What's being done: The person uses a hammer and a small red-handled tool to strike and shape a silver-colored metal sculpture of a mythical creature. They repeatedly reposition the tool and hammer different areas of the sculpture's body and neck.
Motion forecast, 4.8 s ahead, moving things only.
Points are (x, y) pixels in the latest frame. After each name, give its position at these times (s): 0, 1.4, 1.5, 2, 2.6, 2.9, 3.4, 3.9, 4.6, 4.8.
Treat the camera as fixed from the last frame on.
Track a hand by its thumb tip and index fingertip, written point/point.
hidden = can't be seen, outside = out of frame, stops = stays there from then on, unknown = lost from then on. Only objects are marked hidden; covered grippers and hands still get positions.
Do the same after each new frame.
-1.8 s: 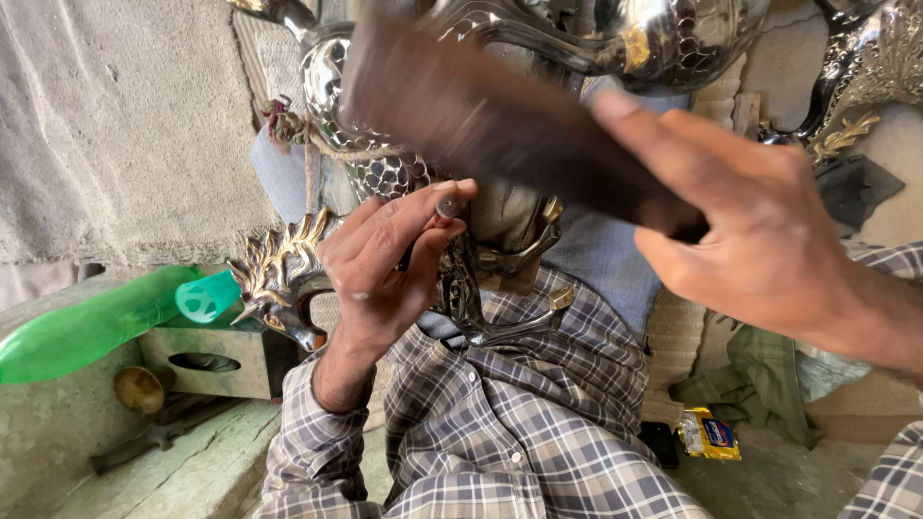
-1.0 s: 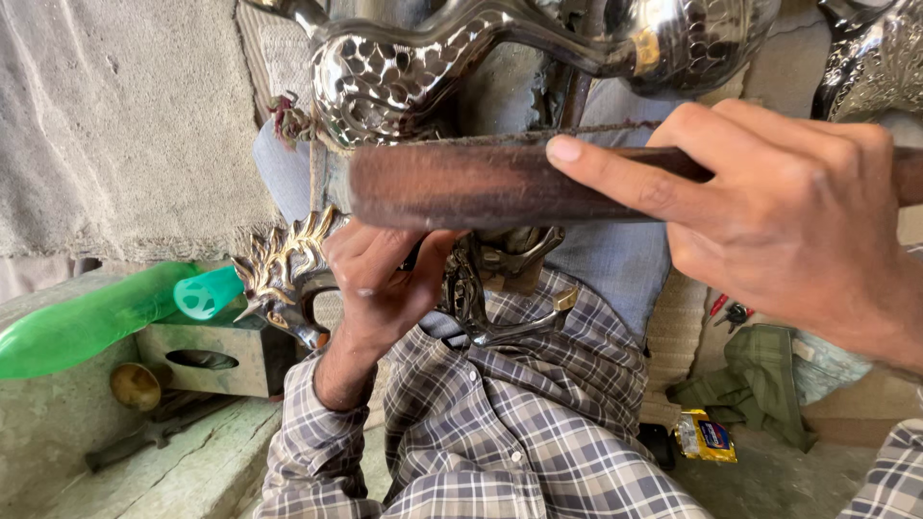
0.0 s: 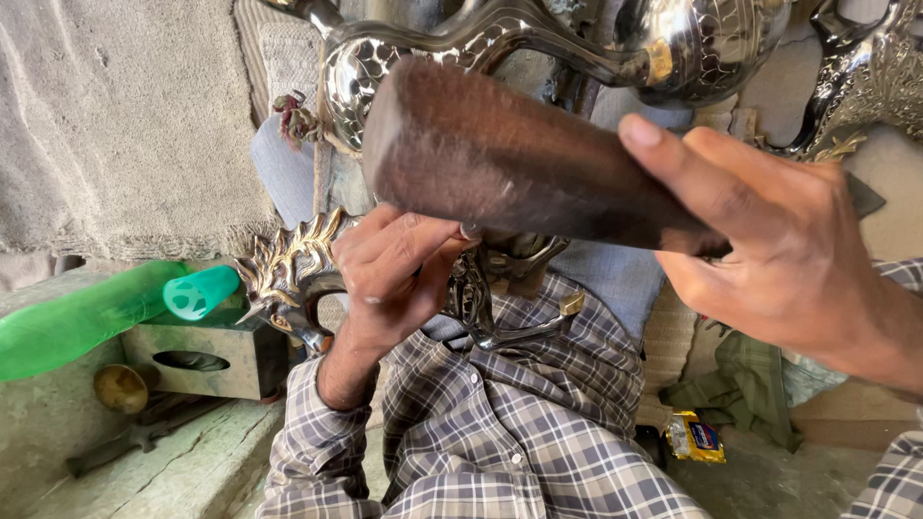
dark wooden mallet: (548, 170) hidden hidden hidden hidden (696, 168) (696, 168) (711, 162) (829, 232) (645, 184)
small red-handled chisel: (467, 232) (286, 208) (294, 212) (308, 210) (341, 140) (373, 145) (225, 85) (381, 268) stops
thin knotted rope: (339, 144) (339, 144) (497, 154) (516, 138) (510, 226) (522, 283) (458, 156) (441, 189) stops
left hand: (443, 239)/(453, 240) (306, 215)/(291, 174) (318, 216)/(302, 172) (331, 205)/(323, 159) (419, 146)/(418, 74) (415, 161)/(419, 126) (308, 41)/(294, 5) (409, 270)/(390, 247) (403, 257)/(351, 247) (404, 257)/(355, 251)
right hand: (665, 217)/(616, 148) (659, 132)/(705, 75) (655, 99)/(683, 53) outside (837, 172)/(819, 170) (751, 235)/(735, 230) (656, 288)/(651, 269) (699, 198)/(699, 129) (764, 270)/(795, 231) (658, 273)/(693, 165)

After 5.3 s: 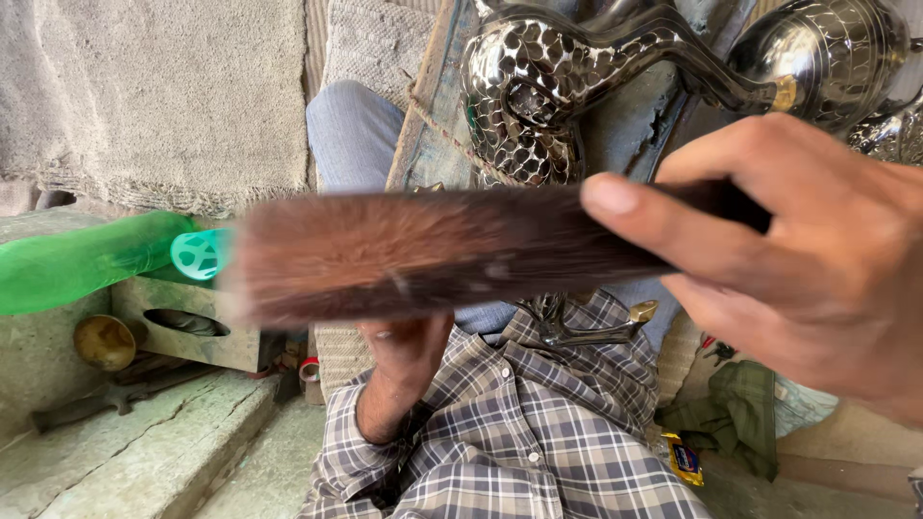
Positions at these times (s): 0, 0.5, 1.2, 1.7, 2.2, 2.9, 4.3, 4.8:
dark wooden mallet: (505, 248) (503, 213) (520, 216) (539, 222) (549, 200) (577, 225) hidden hidden
small red-handled chisel: hidden hidden hidden hidden (411, 234) hidden (405, 262) (481, 365)
silver horse sculpture with golden mane and ball base: (526, 159) (526, 159) (526, 159) (526, 159) (526, 159) (526, 159) (525, 213) (523, 280)
left hand: (450, 291)/(416, 270) (443, 253)/(423, 241) (446, 250)/(435, 236) (456, 249)/(443, 242) (446, 256)/(439, 238) (436, 274)/(407, 257) (429, 262)/(408, 279) (499, 362)/(475, 373)
right hand: (657, 251)/(586, 194) (645, 236)/(553, 163) (669, 228)/(571, 157) (678, 205)/(571, 189) (688, 235)/(618, 136) (695, 247)/(628, 184) (664, 311)/(672, 291) (703, 253)/(699, 230)

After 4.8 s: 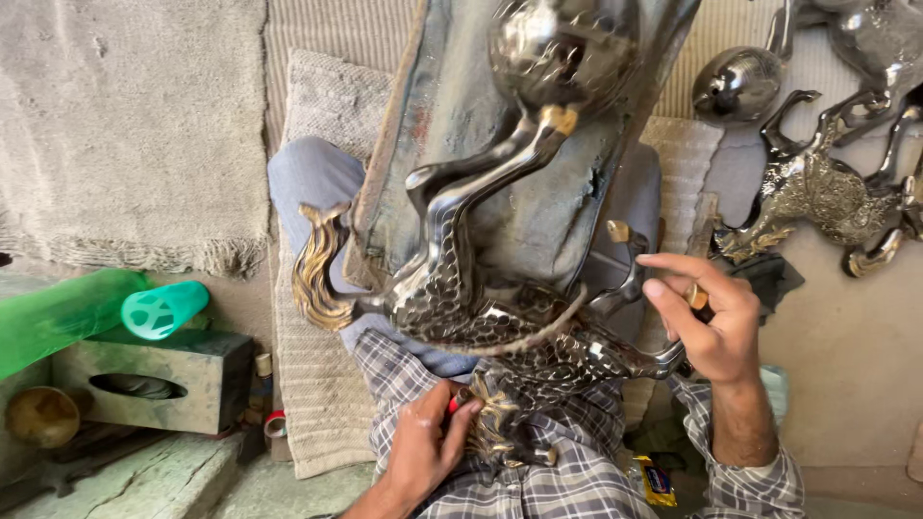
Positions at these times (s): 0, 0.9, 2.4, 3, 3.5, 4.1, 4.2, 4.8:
dark wooden mallet: hidden (652, 252) (712, 167) (756, 143) (738, 140) (821, 149) (690, 149) (721, 146)
small red-handled chisel: (454, 404) (324, 400) (589, 162) (597, 156) (596, 151) (609, 153) (607, 153) (597, 147)
silver horse sculpture with golden mane and ball base: (490, 320) (459, 340) stops
left hand: (473, 399)/(449, 413) (351, 419)/(368, 375) (551, 145)/(597, 135) (548, 157)/(593, 132) (548, 144)/(593, 120) (560, 145)/(611, 124) (560, 145)/(604, 143) (559, 146)/(597, 121)
right hand: (654, 282)/(648, 261) (651, 310)/(652, 258) (733, 246)/(868, 202) (762, 202)/(787, 145) (745, 209)/(836, 141) (760, 213)/(844, 134) (764, 207)/(813, 137) (755, 199)/(814, 144)

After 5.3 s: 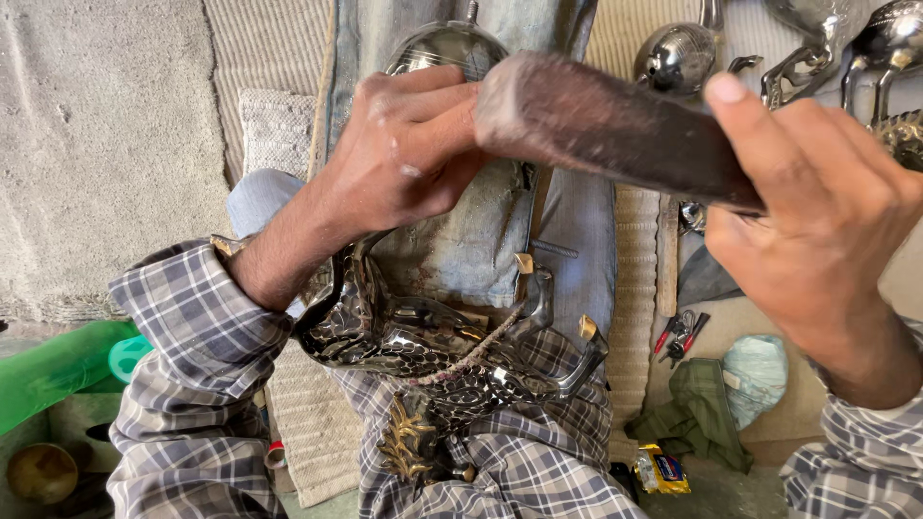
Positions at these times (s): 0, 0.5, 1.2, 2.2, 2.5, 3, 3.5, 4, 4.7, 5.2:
dark wooden mallet: (627, 133) (793, 100) (644, 128) (715, 132) (652, 139) (568, 110) (577, 134) (597, 108) (594, 142) (655, 216)
small red-handled chisel: (535, 139) (537, 136) hidden (537, 158) hidden hidden hidden hidden hidden (186, 226)
left hand: (499, 142)/(520, 127) (494, 136)/(522, 114) (491, 138)/(525, 115) (490, 152)/(529, 130) (502, 140)/(503, 141) (464, 155)/(467, 132) (480, 150)/(475, 136) (469, 172)/(466, 154) (472, 171)/(479, 146) (210, 220)/(161, 202)
right hand: (718, 172)/(774, 91) (728, 179)/(778, 90) (742, 174)/(769, 73) (749, 184)/(769, 106) (747, 159)/(741, 83) (728, 127)/(700, 14) (721, 123)/(642, 23) (714, 153)/(643, 43) (707, 155)/(639, 64) (625, 228)/(669, 181)

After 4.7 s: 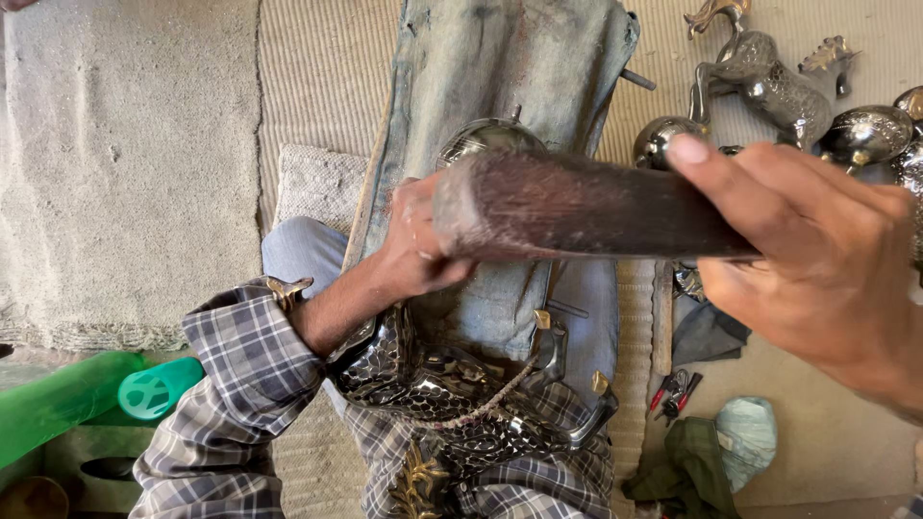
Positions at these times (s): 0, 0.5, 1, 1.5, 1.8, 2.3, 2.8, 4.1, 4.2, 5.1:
dark wooden mallet: (598, 209) (648, 274) (623, 326) (623, 326) (623, 326) (610, 324) (659, 281) (585, 197) (696, 210) (595, 208)
small red-handled chisel: hidden (225, 266) (191, 309) (197, 316) (185, 317) (265, 273) (514, 162) (527, 189) (532, 193) (535, 195)
olive green cloth: (687, 470) (687, 470) (670, 487) outside outside (665, 509) stops
left hand: (493, 231)/(501, 210) (246, 261)/(208, 244) (214, 297)/(160, 295) (219, 306)/(167, 300) (209, 304)/(158, 300) (296, 269)/(260, 250) (508, 177)/(527, 135) (504, 199)/(562, 160) (498, 192)/(548, 168) (503, 195)/(550, 173)
right hand: (702, 231)/(648, 159) (622, 286)/(662, 244) (654, 440)/(671, 388) outside/(641, 491) (636, 518)/(643, 494) (604, 341)/(624, 296) (648, 319)/(661, 270) (625, 265)/(686, 214) (633, 266)/(699, 209) (639, 263)/(690, 207)

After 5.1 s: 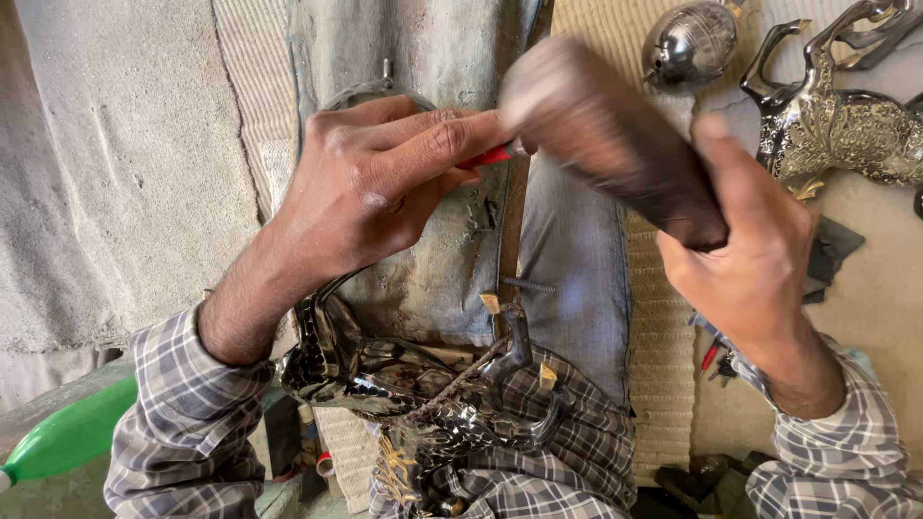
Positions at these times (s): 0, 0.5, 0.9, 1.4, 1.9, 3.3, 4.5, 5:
dark wooden mallet: (620, 141) (671, 126) (576, 141) (689, 117) (601, 136) (615, 80) (760, 58) (737, 61)
small red-handled chisel: (490, 154) (460, 159) (446, 163) (475, 151) (464, 163) (453, 152) (495, 147) (459, 121)
left hand: (460, 160)/(493, 127) (448, 167)/(458, 129) (455, 166)/(453, 153) (454, 160)/(476, 122) (462, 162)/(494, 142) (454, 168)/(464, 123) (478, 170)/(496, 120) (461, 139)/(472, 91)
right hand: (663, 206)/(709, 128) (649, 207)/(749, 133) (662, 202)/(707, 134) (656, 176)/(726, 112) (679, 179)/(726, 74) (672, 161)/(708, 60) (701, 142)/(723, 9) (727, 163)/(754, 35)

